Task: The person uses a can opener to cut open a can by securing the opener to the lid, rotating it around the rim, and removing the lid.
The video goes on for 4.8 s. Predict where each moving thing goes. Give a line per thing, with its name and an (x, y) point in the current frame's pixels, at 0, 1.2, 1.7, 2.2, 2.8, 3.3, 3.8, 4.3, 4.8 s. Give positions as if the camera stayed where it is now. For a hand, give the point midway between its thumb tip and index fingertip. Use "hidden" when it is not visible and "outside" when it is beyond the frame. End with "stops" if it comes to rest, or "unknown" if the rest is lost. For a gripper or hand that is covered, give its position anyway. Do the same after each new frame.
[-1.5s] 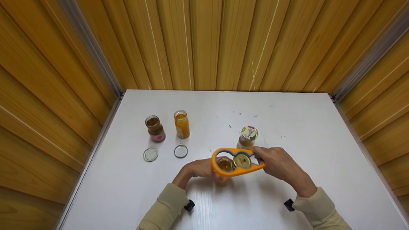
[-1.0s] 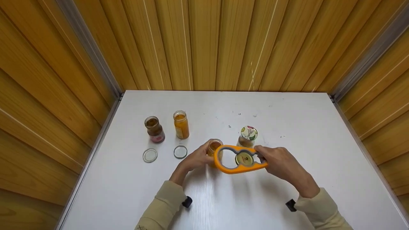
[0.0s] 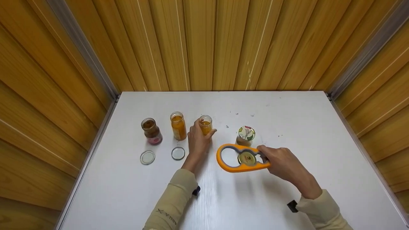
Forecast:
orange and gray jar opener: (245, 158) (244, 157) (244, 155) (243, 154) (241, 156) (240, 158) (238, 160) (237, 164) (237, 165)
gold metal lid: (247, 158) (247, 157) (247, 156) (245, 154) (243, 156) (242, 158) (241, 161) (240, 164) (239, 166)
left hand: (211, 126) (209, 118) (206, 122) (209, 134) (233, 151) (234, 155) (236, 158) (239, 162) (240, 164)
right hand: (265, 160) (265, 159) (265, 158) (263, 156) (261, 157) (260, 159) (258, 162) (255, 164) (253, 164)

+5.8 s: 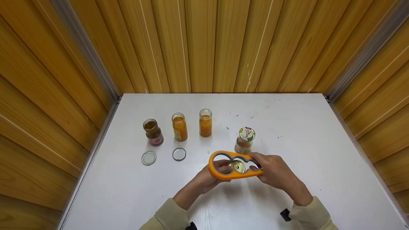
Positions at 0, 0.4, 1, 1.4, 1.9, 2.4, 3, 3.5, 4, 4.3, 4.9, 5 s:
orange and gray jar opener: (238, 165) (240, 165) (243, 163) (244, 162) (246, 162) (247, 162) (247, 162) (249, 162) (258, 161) (265, 158) (285, 151) (286, 151)
gold metal lid: (237, 167) (227, 166) (206, 154) (196, 141) (203, 141) hidden hidden hidden hidden hidden (204, 149) (204, 149)
left hand: (238, 166) (230, 165) (209, 151) (200, 140) (208, 142) (210, 146) (211, 152) (212, 153) (215, 149) (226, 146) (241, 140) (243, 139)
right hand: (253, 166) (255, 166) (259, 166) (260, 166) (262, 166) (263, 166) (262, 166) (264, 167) (274, 167) (282, 164) (301, 162) (302, 161)

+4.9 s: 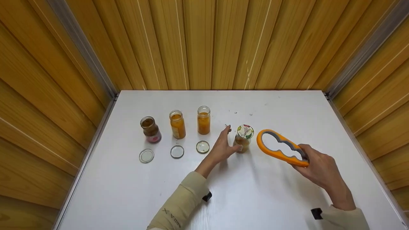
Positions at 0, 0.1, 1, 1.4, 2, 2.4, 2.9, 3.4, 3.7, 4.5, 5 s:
orange and gray jar opener: (284, 149) (285, 149) (297, 146) (295, 144) (284, 144) (268, 147) (245, 156) (238, 161) stops
short glass jar of yellow puree: (242, 141) (242, 141) (242, 140) (239, 143) (236, 152) (236, 165) (232, 173) stops
white fruit-patterned lid: (245, 132) (245, 132) (244, 132) (243, 135) (239, 144) (239, 156) (235, 163) stops
left hand: (240, 137) (241, 137) (249, 137) (247, 141) (244, 151) (244, 161) (242, 172) (241, 169) stops
right hand: (299, 160) (300, 159) (313, 157) (310, 156) (302, 154) (287, 156) (263, 162) (254, 166) (254, 164) (256, 166) (255, 169)

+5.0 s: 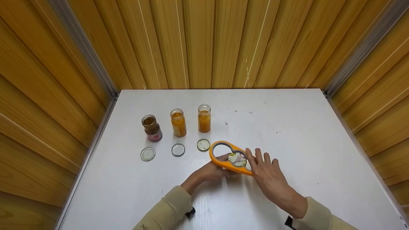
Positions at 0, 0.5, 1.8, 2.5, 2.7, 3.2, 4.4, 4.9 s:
right hand: (256, 165) (261, 167) (254, 166) (253, 167) (253, 168) (255, 166) (250, 147) (249, 145)

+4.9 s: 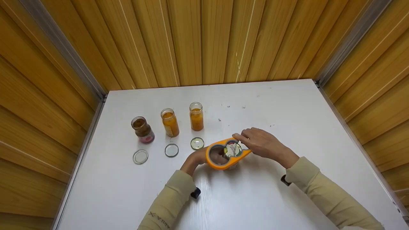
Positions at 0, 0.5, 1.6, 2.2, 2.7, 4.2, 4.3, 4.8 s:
orange and gray jar opener: (231, 152) (232, 148) (262, 134) (267, 133) (264, 133) (254, 140) (253, 141) (247, 150)
short glass jar of yellow puree: (230, 160) (229, 158) (230, 120) (228, 111) stops
white fruit-patterned lid: (233, 150) (234, 147) (264, 135) (269, 134) (266, 134) (256, 141) (255, 142) (250, 149)
left hand: (230, 159) (234, 156) (235, 122) (232, 114) (228, 117) (252, 142) (251, 142) (247, 148)
right hand: (243, 141) (245, 139) (276, 134) (281, 134) (277, 133) (267, 138) (266, 139) (260, 146)

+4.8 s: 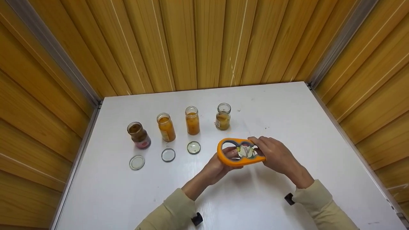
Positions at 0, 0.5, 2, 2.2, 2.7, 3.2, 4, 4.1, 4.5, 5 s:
orange and gray jar opener: (243, 152) (240, 157) (237, 163) (237, 163) (236, 162) (240, 157) (258, 141) (260, 140) stops
white fruit-patterned lid: (246, 151) (243, 156) (241, 162) (241, 162) (240, 162) (234, 159) (222, 142) (222, 140) (224, 138) (226, 140)
left hand: (243, 150) (243, 155) (239, 160) (239, 160) (239, 161) (236, 162) (223, 142) stops
right hand: (256, 148) (253, 151) (252, 155) (251, 155) (251, 155) (253, 153) (274, 146) (276, 145) (279, 146) (280, 147)

